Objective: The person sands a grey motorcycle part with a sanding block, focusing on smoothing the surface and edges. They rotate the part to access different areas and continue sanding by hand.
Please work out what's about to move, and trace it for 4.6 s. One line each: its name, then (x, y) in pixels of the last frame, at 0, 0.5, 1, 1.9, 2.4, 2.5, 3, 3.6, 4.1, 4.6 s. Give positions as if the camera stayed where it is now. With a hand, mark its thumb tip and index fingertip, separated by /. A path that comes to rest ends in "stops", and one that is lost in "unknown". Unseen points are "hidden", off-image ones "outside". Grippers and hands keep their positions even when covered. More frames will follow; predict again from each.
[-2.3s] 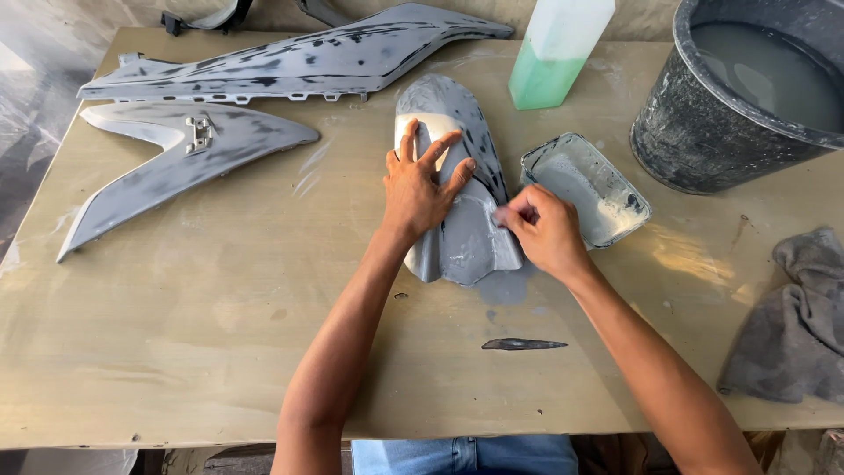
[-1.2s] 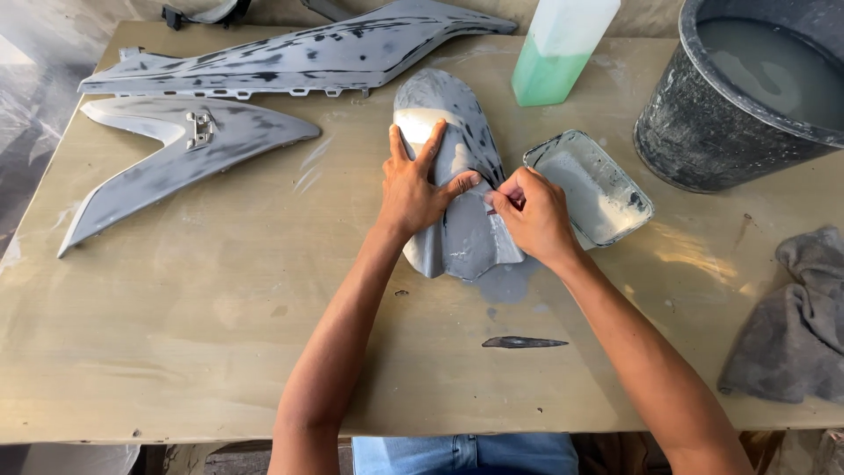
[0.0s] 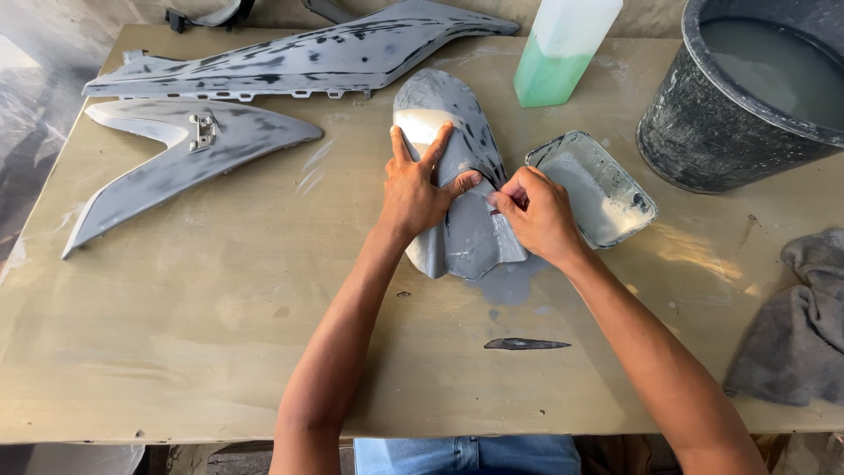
small piece of sandpaper: (492, 202) (498, 197) (510, 232) (513, 236) (509, 227) (507, 226) (513, 230) (512, 230) (495, 201) (509, 232)
left hand: (483, 175)/(447, 124) (485, 176)/(449, 124) (484, 174)/(448, 123) (481, 169)/(449, 125) (485, 148)/(450, 110) stops
right hand: (491, 198)/(506, 202) (495, 191)/(509, 195) (513, 232)/(524, 232) (518, 237)/(526, 238) (515, 229)/(523, 225) (508, 227)/(518, 223) (509, 228)/(524, 226) (511, 230)/(521, 229) (498, 200)/(506, 204) (513, 235)/(521, 239)

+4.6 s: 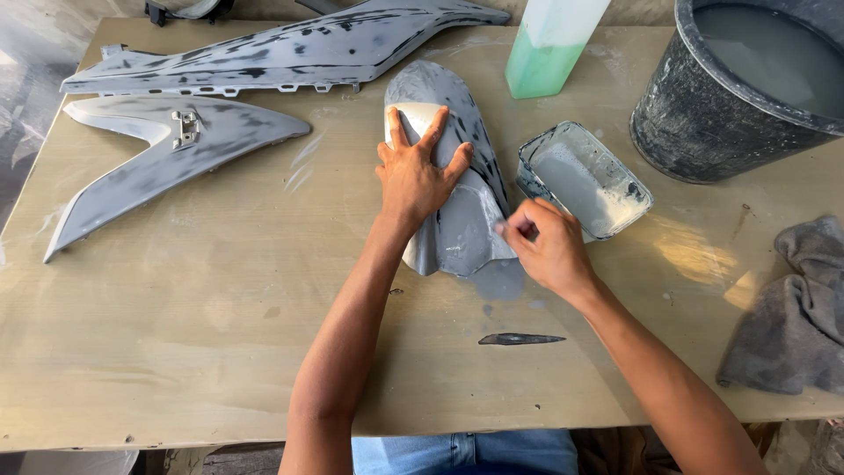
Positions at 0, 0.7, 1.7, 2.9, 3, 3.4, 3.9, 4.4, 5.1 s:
small piece of sandpaper: (500, 228) (486, 199) (497, 222) (500, 235) (492, 212) (503, 235) (498, 227) (493, 212) (493, 221)
right hand: (503, 231)/(512, 235) (488, 200)/(501, 204) (499, 224)/(509, 226) (503, 237)/(512, 238) (495, 214)/(505, 215) (509, 241)/(514, 241) (503, 230)/(507, 225) (499, 215)/(501, 209) (502, 224)/(503, 221)

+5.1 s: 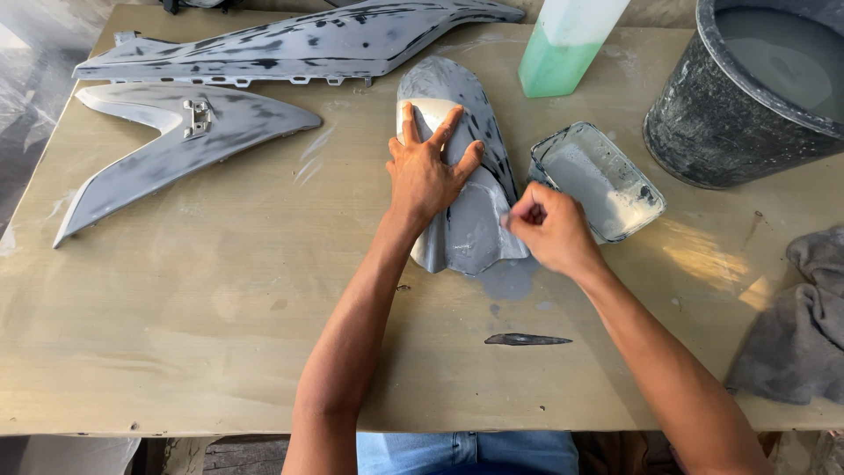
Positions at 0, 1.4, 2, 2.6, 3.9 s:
small piece of sandpaper: (504, 220) (509, 228) (515, 243) (515, 245) (510, 225)
left hand: (482, 144)/(458, 111) (482, 146)/(460, 111) (482, 148)/(458, 112) (489, 150)/(459, 113) (470, 188)/(419, 118)
right hand: (513, 224)/(513, 221) (513, 229)/(520, 225) (521, 246)/(524, 242) (516, 246)/(527, 246) (509, 223)/(520, 220)

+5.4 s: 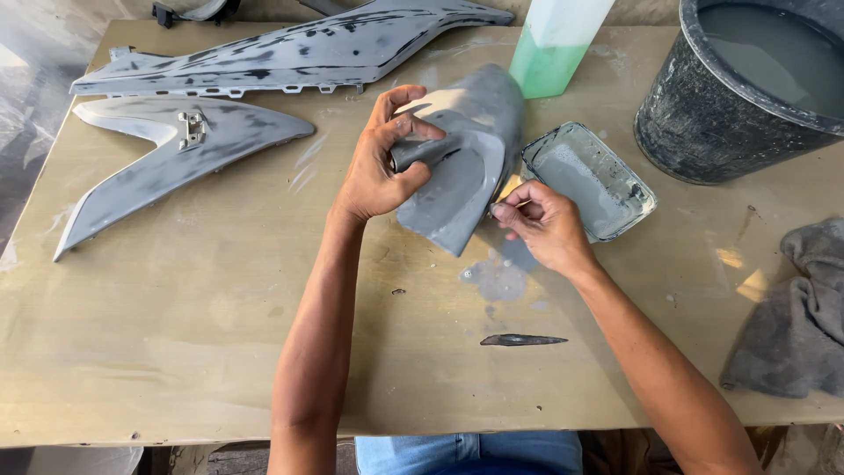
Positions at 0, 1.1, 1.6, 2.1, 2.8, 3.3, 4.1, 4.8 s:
small piece of sandpaper: (493, 210) (483, 210) (489, 205) (463, 233) (464, 230) (464, 229) (486, 208) (478, 210)
left hand: (416, 170)/(441, 144) (460, 167)/(446, 153) (462, 164)/(445, 153) (458, 164)/(444, 155) (457, 161)/(444, 155) (456, 157)/(447, 151) (447, 181)/(444, 161) (453, 185)/(412, 121)
right hand: (499, 213)/(507, 211) (499, 216)/(484, 210) (501, 219)/(484, 208) (484, 246)/(456, 241) (490, 249)/(455, 234) (498, 246)/(458, 232) (520, 232)/(479, 213) (510, 230)/(467, 215)

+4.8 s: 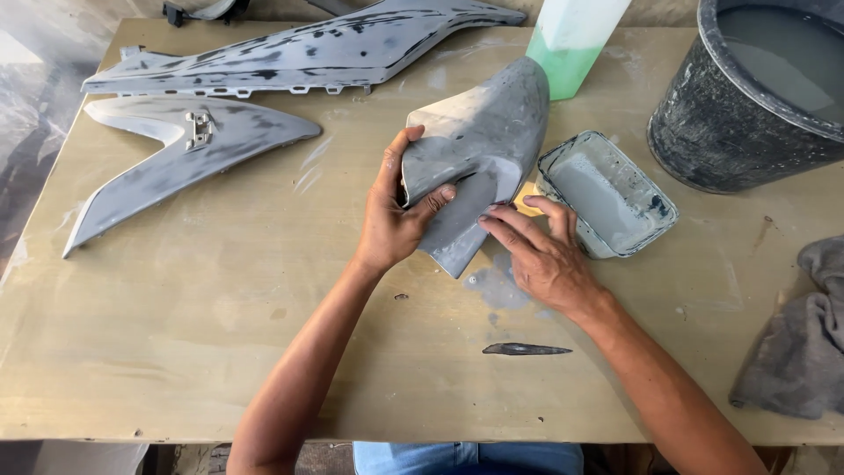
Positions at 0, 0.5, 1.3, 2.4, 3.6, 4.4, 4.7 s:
grey curved motorcycle cover with a recessed end: (477, 156) (491, 138) (486, 164) stops
small piece of sandpaper: (485, 215) (484, 215) (464, 242) hidden (471, 243) (467, 250) (462, 251)
left hand: (460, 190)/(419, 125) (470, 196)/(444, 173) (483, 174)/(452, 128) (475, 178)/(448, 143) (476, 179)/(448, 148) stops
right hand: (518, 236)/(474, 220) (514, 243)/(477, 221) (487, 250)/(458, 242) (584, 185)/(570, 175) (490, 243)/(474, 241) (485, 251)/(470, 248) (481, 261)/(460, 253)

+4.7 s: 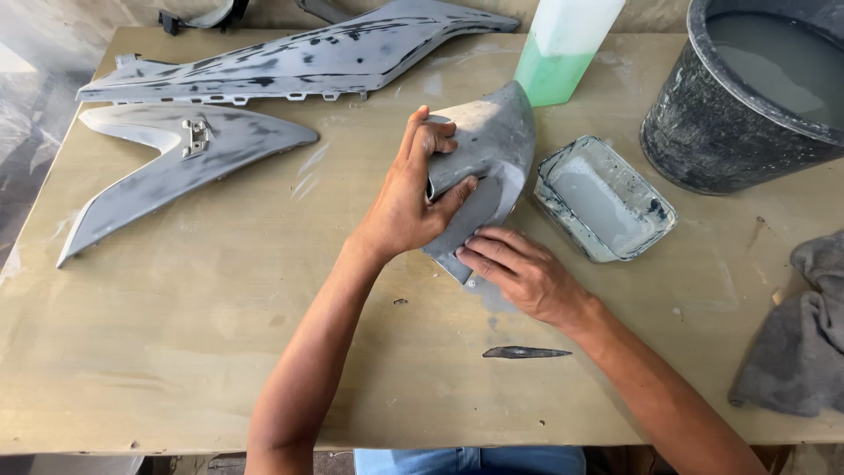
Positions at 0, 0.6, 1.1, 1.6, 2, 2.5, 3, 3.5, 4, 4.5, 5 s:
small piece of sandpaper: (460, 251) (494, 225) (463, 249) (486, 226) (487, 225) (460, 253) (483, 228) (457, 255) (480, 231) (460, 251) (475, 238)
left hand: (477, 184)/(450, 150) (473, 193)/(456, 154) (465, 196)/(452, 152) (456, 191)/(445, 151) stops
right hand: (479, 261)/(459, 253) (506, 229)/(493, 225) (479, 255)/(463, 249) (501, 232)/(489, 228) (499, 234)/(483, 228) (474, 258)/(462, 255) (495, 227)/(483, 225) (472, 260)/(459, 256) (495, 226)/(482, 228) (476, 251)/(461, 252) (493, 234)/(479, 234)

